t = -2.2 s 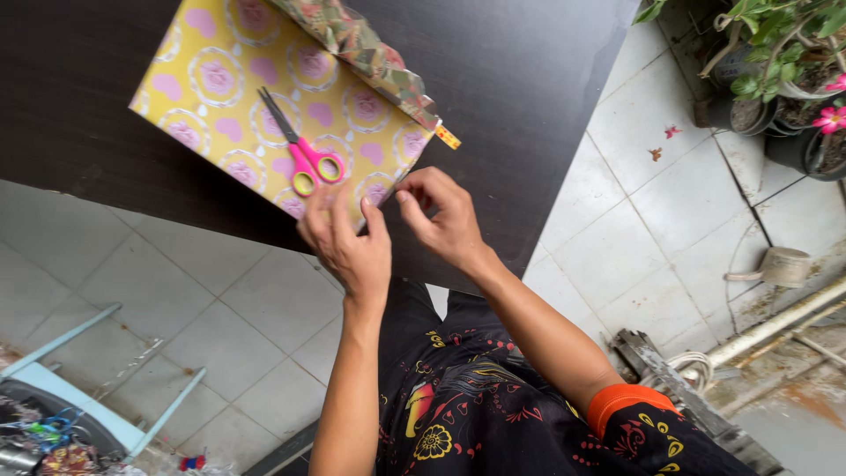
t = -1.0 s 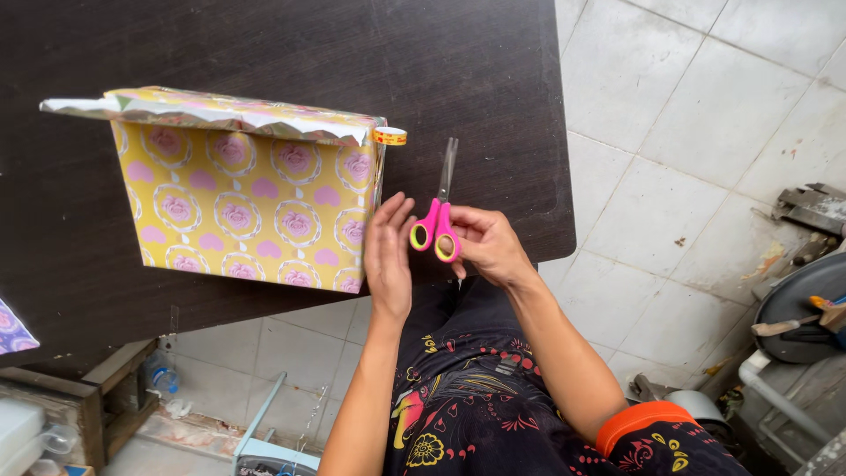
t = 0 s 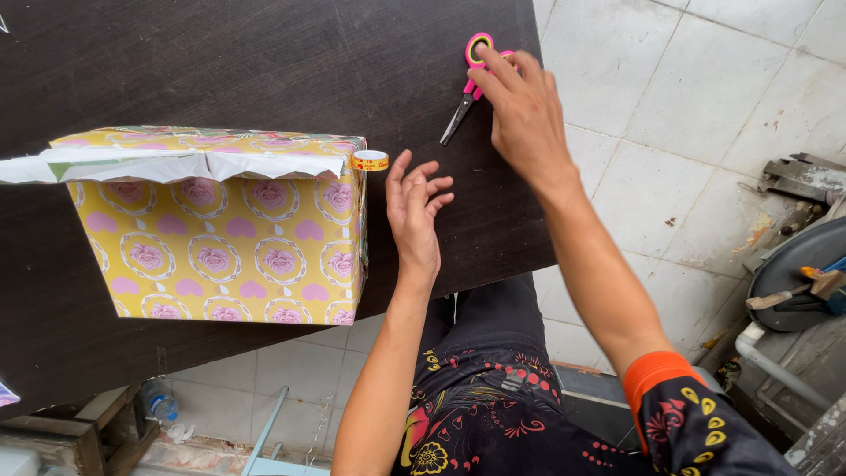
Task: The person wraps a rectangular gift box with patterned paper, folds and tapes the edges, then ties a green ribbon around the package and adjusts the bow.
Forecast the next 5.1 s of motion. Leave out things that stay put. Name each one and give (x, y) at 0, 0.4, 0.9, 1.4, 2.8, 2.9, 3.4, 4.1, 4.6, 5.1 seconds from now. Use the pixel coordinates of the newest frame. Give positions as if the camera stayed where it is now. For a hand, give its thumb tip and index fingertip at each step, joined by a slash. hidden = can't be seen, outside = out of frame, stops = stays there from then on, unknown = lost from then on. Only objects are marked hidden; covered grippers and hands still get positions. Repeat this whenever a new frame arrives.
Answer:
pink-handled scissors: (473, 86) (442, 71) (425, 68) (358, 63) (344, 69) (354, 60) outside stops
small yellow tape roll: (370, 160) (374, 176) (399, 167) (415, 151) (448, 131) (445, 134) (451, 157) (462, 165) (427, 194) (415, 196)
left hand: (420, 178)/(409, 152) (379, 158)/(354, 159) (362, 152)/(354, 140) (350, 156)/(349, 142) (377, 144)/(369, 129) (378, 144)/(370, 129) (386, 155)/(383, 139) (393, 186)/(386, 168) (361, 294)/(325, 285) (389, 334)/(368, 324)
right hand: (501, 95)/(477, 70) (484, 60)/(446, 49) (456, 62)/(433, 50) (387, 43)/(349, 43) (342, 42)/(316, 48) (356, 24)/(330, 29) (329, 96)/(277, 58) (317, 52)/(304, 24) (367, 273)/(347, 230) (386, 314)/(383, 277)

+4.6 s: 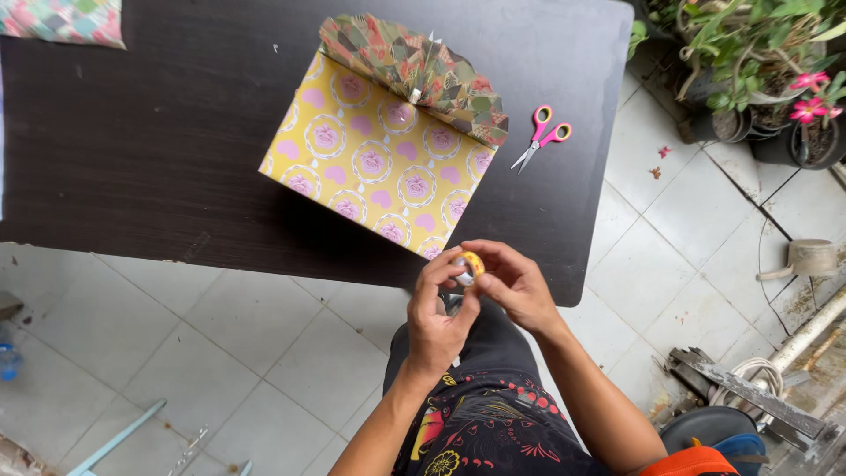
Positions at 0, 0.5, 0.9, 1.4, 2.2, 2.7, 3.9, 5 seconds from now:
small yellow tape roll: (468, 267) (490, 303) (488, 297) (404, 166) hidden hidden hidden (419, 127)
left hand: (476, 288)/(461, 268) (489, 323)/(484, 306) (475, 320)/(477, 300) (369, 130)/(374, 105) outside outside outside (454, 25)/(467, 13)
right hand: (479, 277)/(467, 245) (490, 308)/(488, 285) (477, 303)/(486, 267) (382, 180)/(415, 153) (385, 20)/(399, 15) (385, 16)/(394, 8) (391, 11)/(396, 13) (467, 46)/(476, 34)

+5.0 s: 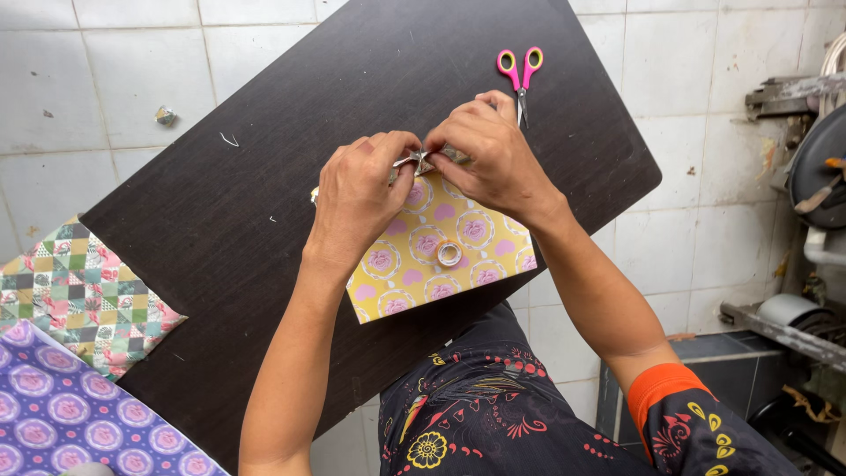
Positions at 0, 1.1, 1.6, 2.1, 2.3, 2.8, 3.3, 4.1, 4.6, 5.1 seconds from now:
left hand: (409, 161)/(413, 148) (463, 166)/(451, 156) (472, 107)/(456, 107) (476, 103)/(461, 101) (475, 104)/(464, 102) (472, 108)/(463, 114) (475, 103)/(464, 107) (478, 98)/(458, 100) (472, 99)/(461, 103) (479, 96)/(465, 106)
right hand: (429, 160)/(430, 150) (549, 104)/(542, 78) (484, 77)/(470, 81) (485, 73)/(461, 92) (483, 71)/(462, 92) (492, 79)/(467, 89) (485, 83)/(459, 89) (480, 73)/(457, 89) (476, 75)/(459, 87) (469, 82)/(453, 93)

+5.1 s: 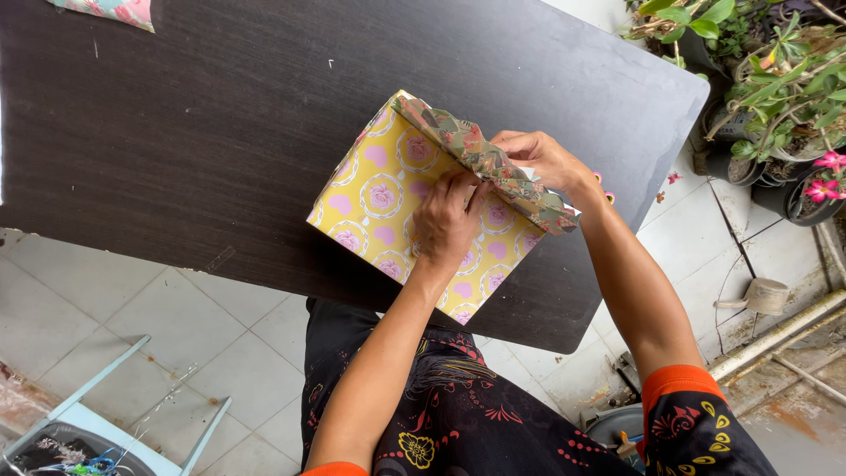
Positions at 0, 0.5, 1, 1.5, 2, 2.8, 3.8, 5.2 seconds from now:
left hand: (489, 183)/(475, 176) (480, 178)/(475, 171) (477, 182)/(467, 186) (464, 198)/(457, 194) (229, 234)/(216, 235) outside outside (42, 458)/outside
right hand: (495, 165)/(479, 155) (503, 166)/(490, 161) (496, 178)/(487, 170) (541, 122)/(529, 112) (249, 149)/(226, 131) outside outside (125, 382)/(121, 377)

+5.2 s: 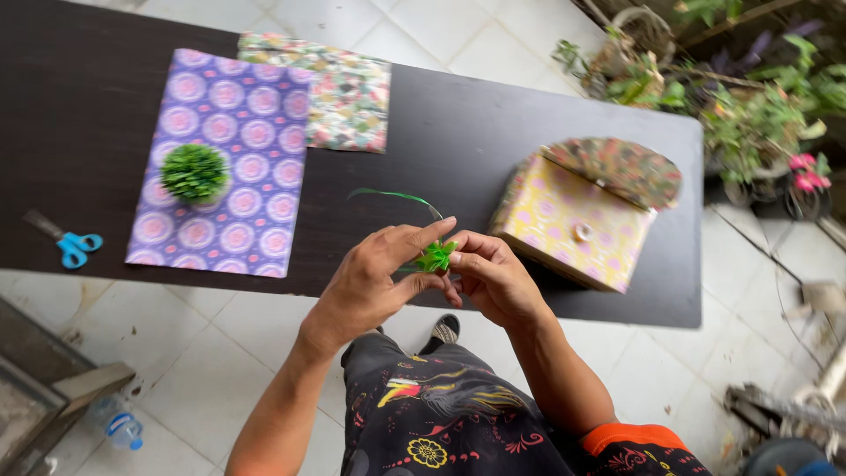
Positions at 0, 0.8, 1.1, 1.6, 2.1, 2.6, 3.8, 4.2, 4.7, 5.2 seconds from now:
green ribbon bow: (436, 257) (676, 262) (688, 228) (660, 173) (677, 156) (684, 157) (673, 158) (660, 163) (643, 163) (622, 161)
left hand: (443, 285)/(453, 218) (586, 249)/(596, 242) (587, 223)/(604, 218) (552, 130)/(561, 125) (426, 137)/(426, 131) (412, 154)/(415, 153) (531, 208)/(532, 210) (540, 178)/(543, 189) (488, 177)/(490, 169) (573, 204)/(569, 197)
right hand: (457, 253)/(450, 256) (602, 278)/(589, 269) (616, 262)/(597, 246) (616, 218)/(601, 214) (638, 207)/(624, 212) (642, 209)/(630, 212) (623, 206)/(605, 201) (610, 213)/(595, 212) (600, 213)/(591, 217) (576, 218)/(566, 214)

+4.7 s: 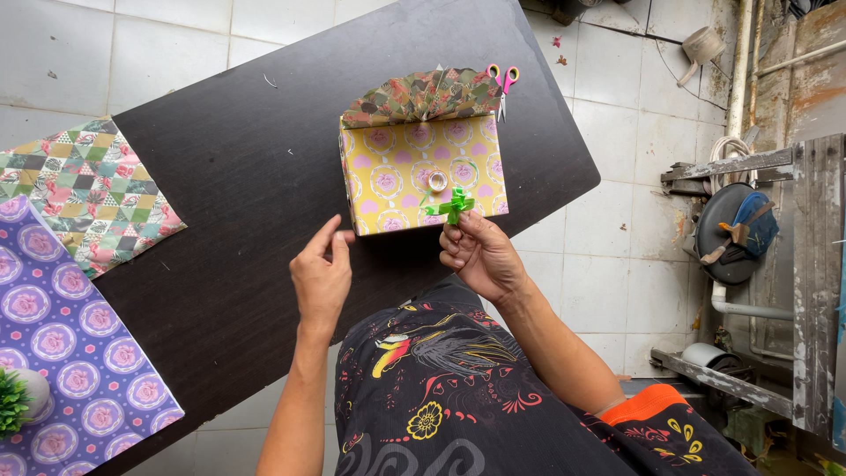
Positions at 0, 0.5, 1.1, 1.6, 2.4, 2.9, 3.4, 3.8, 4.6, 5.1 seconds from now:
green ribbon bow: (456, 206) (435, 222) (473, 206) (542, 191) (579, 194) (628, 187) (668, 170) (571, 190) (545, 186) (543, 186)
left hand: (341, 236)/(339, 222) (431, 236)/(425, 222) (433, 215)/(451, 219) (503, 155)/(510, 161) (546, 136)/(562, 135) (597, 129)/(619, 131) (623, 135)/(643, 148) (517, 143)/(518, 137) (492, 146)/(487, 153) (505, 144)/(502, 151)
right hand: (466, 214)/(460, 222) (447, 234)/(437, 231) (484, 209)/(475, 201) (543, 185)/(538, 191) (578, 191)/(575, 187) (607, 181)/(618, 182) (647, 195)/(661, 187) (581, 185)/(578, 178) (558, 184)/(553, 176) (558, 184)/(551, 177)

